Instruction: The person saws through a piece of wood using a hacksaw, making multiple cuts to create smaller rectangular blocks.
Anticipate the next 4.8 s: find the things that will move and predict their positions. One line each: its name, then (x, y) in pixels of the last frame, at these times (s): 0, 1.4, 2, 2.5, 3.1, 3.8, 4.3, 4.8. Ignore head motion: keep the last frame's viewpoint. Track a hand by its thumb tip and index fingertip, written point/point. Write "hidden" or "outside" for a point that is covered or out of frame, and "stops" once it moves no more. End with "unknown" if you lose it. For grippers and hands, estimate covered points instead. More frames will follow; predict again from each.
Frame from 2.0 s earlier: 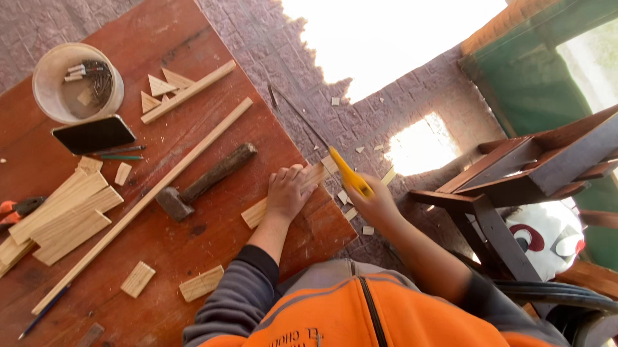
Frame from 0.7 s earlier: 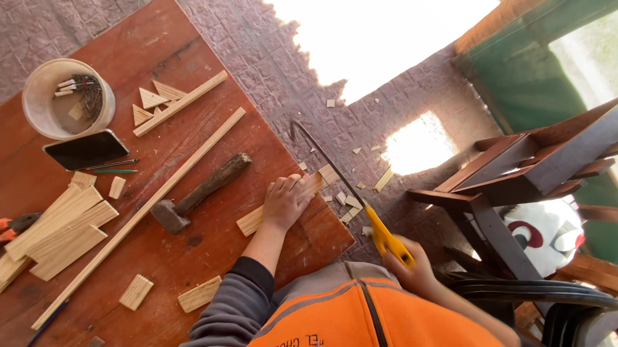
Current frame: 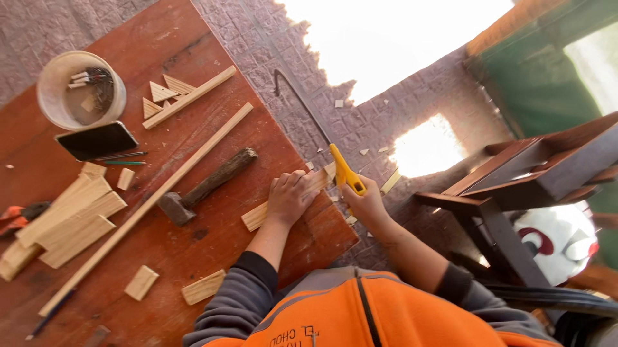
hacksaw with yellow handle: (327, 142) (333, 165) (331, 171) (326, 152) (335, 160) (326, 148) (343, 170) (323, 146)
right hand: (346, 191)/(351, 197) (355, 226)/(357, 226) (360, 220)/(361, 224) (348, 211)/(350, 220) (359, 213)/(361, 225) (348, 201)/(351, 210) (362, 223)/(366, 235) (349, 204)/(352, 213)

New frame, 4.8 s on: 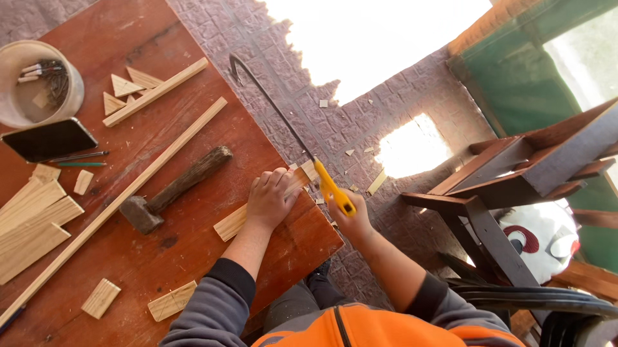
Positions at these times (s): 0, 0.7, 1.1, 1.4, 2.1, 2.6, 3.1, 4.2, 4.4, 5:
hacksaw with yellow handle: (305, 147) (325, 177) (320, 168) (329, 171) (318, 161) (333, 171) (321, 154) (314, 154) (327, 161) (322, 160)
flat wooden slat: (267, 200) (265, 198) (266, 197) (268, 193) (268, 195) (270, 194) (271, 195) (283, 199) (281, 201) (279, 204)
left hand: (298, 195)/(292, 175) (294, 188)/(288, 170) (297, 188)/(289, 172) (296, 187)/(290, 172) (295, 183)/(286, 169) (295, 185)/(288, 169) (298, 185)/(289, 170) (308, 195)/(302, 179) stops
right hand: (333, 209)/(337, 218) (346, 227)/(350, 241) (338, 220)/(344, 235) (345, 231)/(348, 245) (345, 221)/(351, 231) (355, 227)/(359, 238) (343, 205)/(346, 216) (335, 206)/(343, 210) (353, 212)/(358, 219) (345, 205)/(349, 204)

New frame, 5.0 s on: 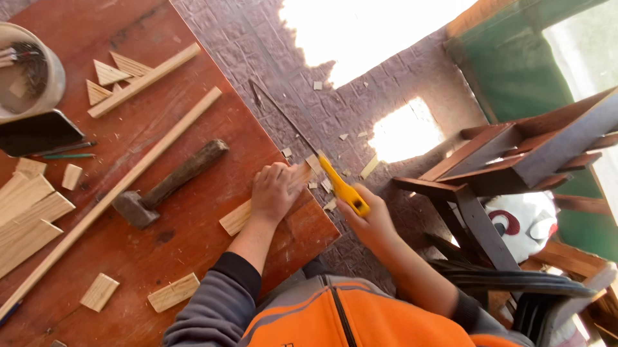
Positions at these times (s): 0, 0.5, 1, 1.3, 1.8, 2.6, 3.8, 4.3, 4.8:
hacksaw with yellow handle: (317, 153) (302, 124) (338, 169) (354, 182) (311, 137) (335, 162) (334, 200) (337, 186) (347, 191)
flat wooden slat: (271, 195) (272, 193) (278, 192) (281, 196) (278, 194) (283, 196) (281, 209) (286, 201) (287, 201)
left hand: (299, 184)/(294, 168) (301, 183)/(292, 171) (308, 187)/(295, 175) (309, 191)/(301, 170) (311, 190)/(299, 174) (315, 191)/(301, 174) (310, 201)/(304, 179) (316, 198)/(305, 182) (317, 198)/(304, 182)
right hand: (339, 200)/(343, 199) (321, 166)/(326, 166) (356, 225)/(360, 221) (387, 242)/(390, 224) (325, 183)/(334, 191) (353, 206)/(356, 207) (359, 255)/(366, 260) (359, 241)/(363, 246) (366, 244)/(369, 257)

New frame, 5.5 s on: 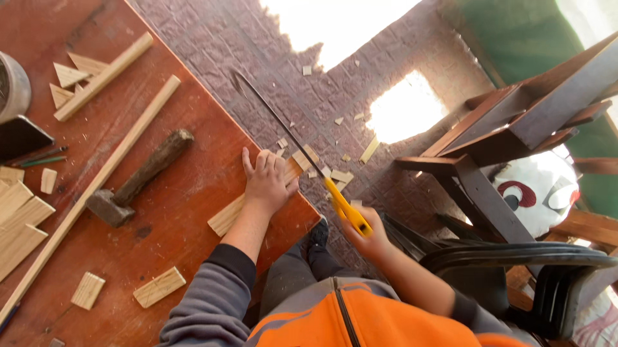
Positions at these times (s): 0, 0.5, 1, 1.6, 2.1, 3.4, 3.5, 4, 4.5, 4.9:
hacksaw with yellow handle: (315, 167) (323, 167) (312, 159) (292, 135) (301, 145) (332, 189) (332, 186) (321, 188) (283, 134) (334, 193)
right hand: (341, 219)/(347, 230) (349, 223)/(353, 231) (336, 210)/(342, 220) (320, 192)/(327, 201) (330, 202)/(335, 211) (362, 253)/(364, 258) (362, 248)/(365, 255) (347, 248)/(356, 252) (309, 185)/(310, 187) (365, 252)/(371, 263)

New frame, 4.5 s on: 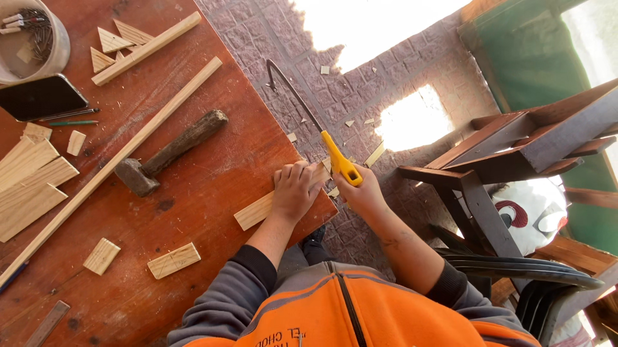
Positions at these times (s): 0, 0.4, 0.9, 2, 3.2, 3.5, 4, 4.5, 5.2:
hacksaw with yellow handle: (320, 129) (362, 191) (318, 128) (326, 143) (316, 173) (324, 175) (311, 197) (322, 210) (324, 204)
flat wooden slat: (287, 192) (289, 192) (287, 192) (289, 194) (283, 202) (279, 202) (270, 218) (276, 226) (278, 229)
left hand: (323, 184)/(313, 167) (322, 181)/(311, 166) (322, 181)/(311, 167) (325, 180)/(310, 170) (307, 197)/(299, 176) (303, 197)/(302, 180) (294, 215)/(294, 198) (300, 221)/(301, 204) (301, 223)/(304, 209)
right hand: (337, 180)/(339, 183) (387, 249)/(391, 260) (336, 179)/(339, 182) (349, 192)/(351, 195) (339, 231)/(344, 235) (341, 240)/(345, 246) (337, 263)/(341, 266) (344, 276)/(345, 278) (340, 266)/(341, 271)

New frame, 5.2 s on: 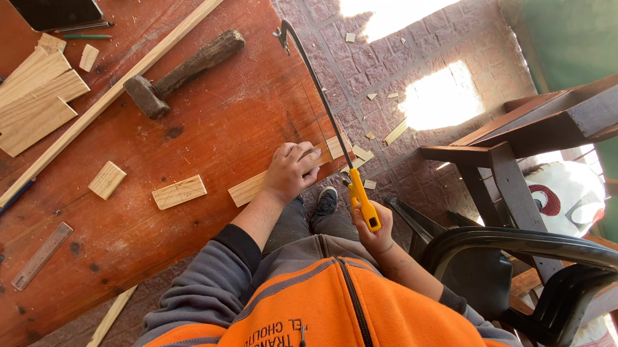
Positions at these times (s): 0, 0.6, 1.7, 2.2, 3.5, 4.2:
hacksaw with yellow handle: (342, 145) (341, 143) (341, 143) (326, 141) (281, 89) (282, 61)
flat wooden slat: (291, 172) (287, 173) (287, 174) (270, 182) (198, 123) (204, 91)
left hand: (315, 168)/(319, 152) (315, 165)/(317, 151) (317, 166)/(318, 153) (305, 169)/(304, 154) (258, 109)/(254, 89) (381, 43)/(381, 36)
right hand: (354, 212)/(354, 218) (360, 207)/(361, 217) (356, 211)/(362, 221) (354, 207)/(361, 214) (282, 161)/(297, 153) (409, 33)/(409, 36)

